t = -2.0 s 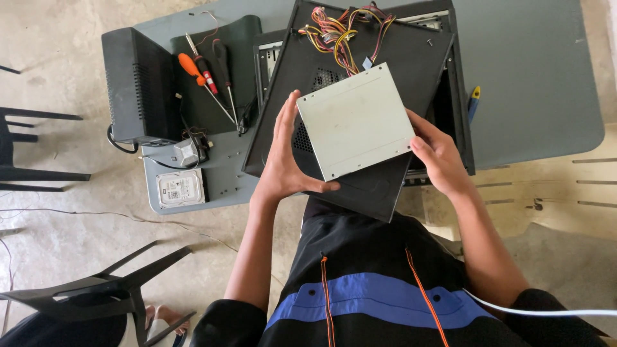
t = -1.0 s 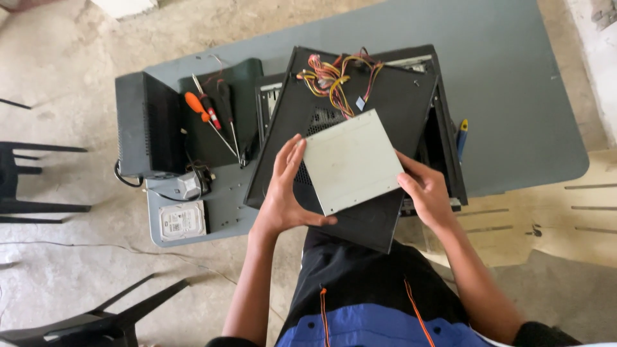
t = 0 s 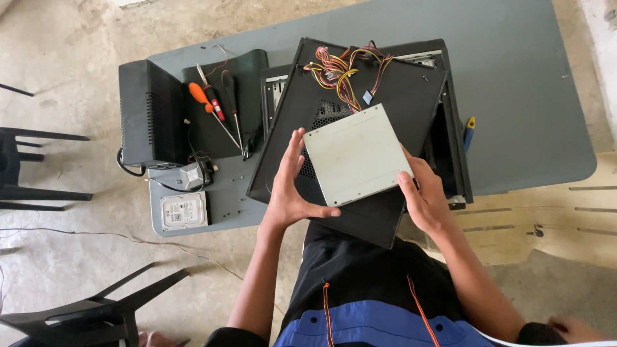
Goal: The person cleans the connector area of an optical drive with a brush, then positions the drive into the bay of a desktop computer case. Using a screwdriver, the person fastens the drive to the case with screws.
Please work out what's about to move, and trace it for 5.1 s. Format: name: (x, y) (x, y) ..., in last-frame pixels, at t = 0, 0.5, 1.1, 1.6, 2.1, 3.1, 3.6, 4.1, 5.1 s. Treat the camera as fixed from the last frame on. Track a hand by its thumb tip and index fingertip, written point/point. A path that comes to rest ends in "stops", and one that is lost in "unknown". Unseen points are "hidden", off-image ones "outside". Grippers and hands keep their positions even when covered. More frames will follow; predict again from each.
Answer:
grey metal power supply cover: (358, 154) (357, 150) (358, 152) (362, 148) (364, 126) (439, 237) (383, 159) (380, 137) (361, 153)
left hand: (341, 222)/(293, 132) (342, 224)/(287, 127) (344, 216)/(288, 131) (348, 218)/(294, 125) (358, 208)/(257, 104) (373, 313)/(380, 163) (340, 235)/(284, 128) (362, 221)/(297, 117) (345, 224)/(294, 137)
right hand: (399, 170)/(393, 147) (392, 171)/(398, 138) (396, 171)/(404, 138) (402, 167)/(404, 132) (445, 157)/(449, 109) (457, 197)/(417, 196) (450, 234)/(421, 130) (440, 147)/(435, 124) (412, 166)/(410, 145)

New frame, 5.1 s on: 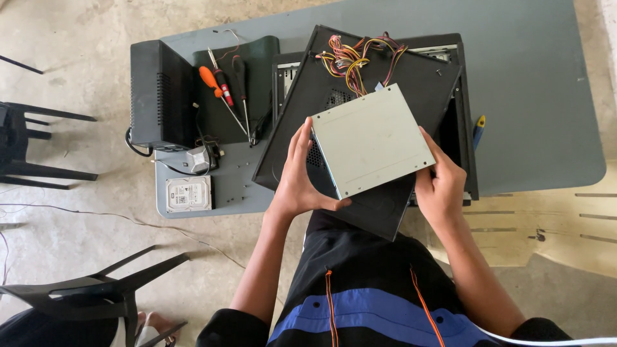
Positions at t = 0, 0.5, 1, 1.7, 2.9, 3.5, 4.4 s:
left hand: (352, 211)/(307, 120) (350, 213)/(305, 122) (350, 213)/(306, 121) (350, 214)/(307, 123) (355, 214)/(317, 121) (355, 213)/(326, 119) (355, 214)/(325, 126)
right hand: (423, 157)/(423, 136) (419, 158)/(418, 135) (406, 171)/(413, 137) (414, 167)/(413, 141) (413, 146)/(412, 113) (417, 153)/(419, 128) (410, 153)/(413, 128)

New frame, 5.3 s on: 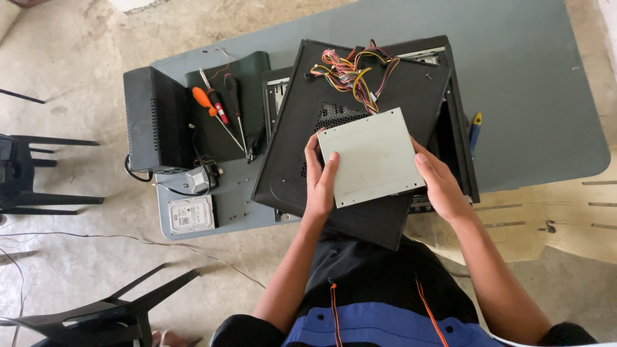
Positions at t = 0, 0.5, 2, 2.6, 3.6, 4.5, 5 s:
grey metal power supply cover: (370, 157) (363, 158) (374, 170) stops
power supply base with circuit board and coloured wires: (370, 158) (364, 159) (374, 171) stops
long screwdriver with orange and black handle: hidden hidden (465, 128) (503, 106) (432, 197) (434, 109) (442, 110)
small screw: hidden hidden hidden hidden (328, 166) (317, 123) (313, 116)
left hand: (337, 154)/(322, 131) (330, 158)/(312, 131) (280, 182)/(281, 177) (287, 193)/(289, 186) (319, 166)/(327, 160) (312, 130)/(317, 119) (304, 123)/(312, 112)
right hand: (416, 157)/(402, 131) (382, 162)/(394, 120) (467, 147)/(486, 135) (504, 130)/(507, 123) (453, 213)/(463, 193) (465, 105)/(479, 93) (479, 112)/(494, 95)

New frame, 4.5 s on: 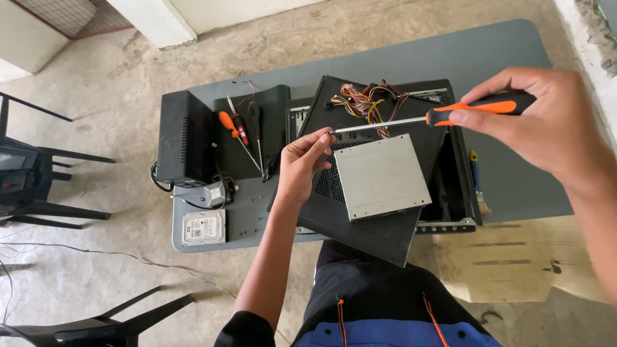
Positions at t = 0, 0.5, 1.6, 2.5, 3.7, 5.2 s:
long screwdriver with orange and black handle: (432, 118) (438, 118) (413, 101) (355, 106) (337, 105) (334, 104)
small screw: (331, 133) (328, 127) (346, 140) (342, 147) hidden (331, 149)
left hand: (327, 138)/(331, 131) (320, 132)/(327, 124) (344, 146)/(345, 135) (339, 152)/(341, 146) (362, 118)/(340, 85) (332, 108)/(329, 94)
right hand: (457, 114)/(468, 105) (468, 120)/(480, 106) (442, 88)/(468, 53) (355, 102)/(357, 64) (311, 85)/(320, 72) (336, 88)/(338, 44)

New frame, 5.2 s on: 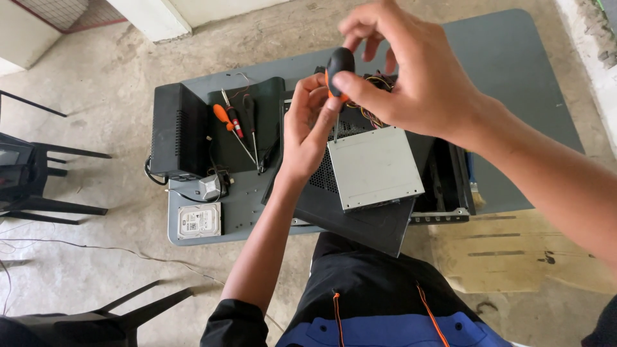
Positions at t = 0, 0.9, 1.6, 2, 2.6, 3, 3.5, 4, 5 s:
grey metal power supply cover: (375, 168) (375, 168) (375, 168) (382, 168) (395, 172) (395, 173) (391, 175) (381, 165) (367, 163)
power supply base with circuit board and coloured wires: (375, 170) (375, 170) (375, 170) (382, 170) (395, 173) (395, 174) (391, 176) (381, 166) (366, 165)
long screwdriver with orange and black handle: (338, 96) (347, 89) (354, 101) (478, 55) (535, 165) (499, 162) (493, 156) stops
left hand: (336, 100)/(332, 86) (345, 102)/(337, 82) (323, 101)/(333, 92) (366, 167)/(336, 135) (373, 174)/(348, 145) (364, 165)/(349, 149) (359, 177)/(333, 165) (360, 174)/(335, 162) (349, 176)/(328, 161)
right hand: (341, 79)/(343, 32) (318, 74)/(359, 53) (329, 87)/(353, 77) (587, 1)/(565, 22) (545, 176)/(550, 187) (493, 183)/(514, 180) (441, 165)/(445, 151) (395, 161)/(411, 158) (393, 165)/(396, 158)

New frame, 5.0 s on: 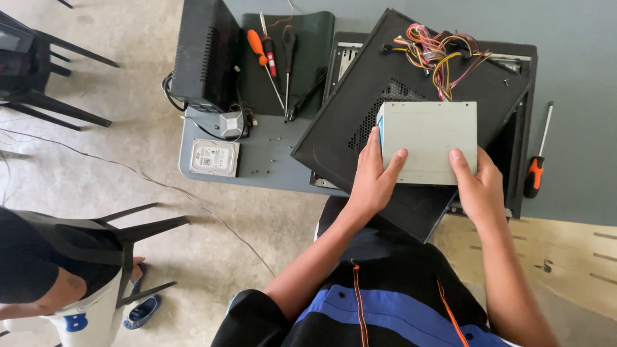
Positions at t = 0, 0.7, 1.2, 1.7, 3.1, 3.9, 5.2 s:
left hand: (402, 151)/(375, 127) (405, 155)/(379, 132) (406, 157)/(380, 132) (407, 151)/(378, 126) (300, 75)/(302, 74) (277, 102)/(275, 93) (303, 72)/(302, 75)
right hand: (455, 151)/(453, 142) (440, 147)/(459, 147) (444, 150)/(461, 148) (451, 150)/(466, 146) (457, 138)/(473, 130) (453, 144)/(464, 133) (522, 166)/(536, 169)

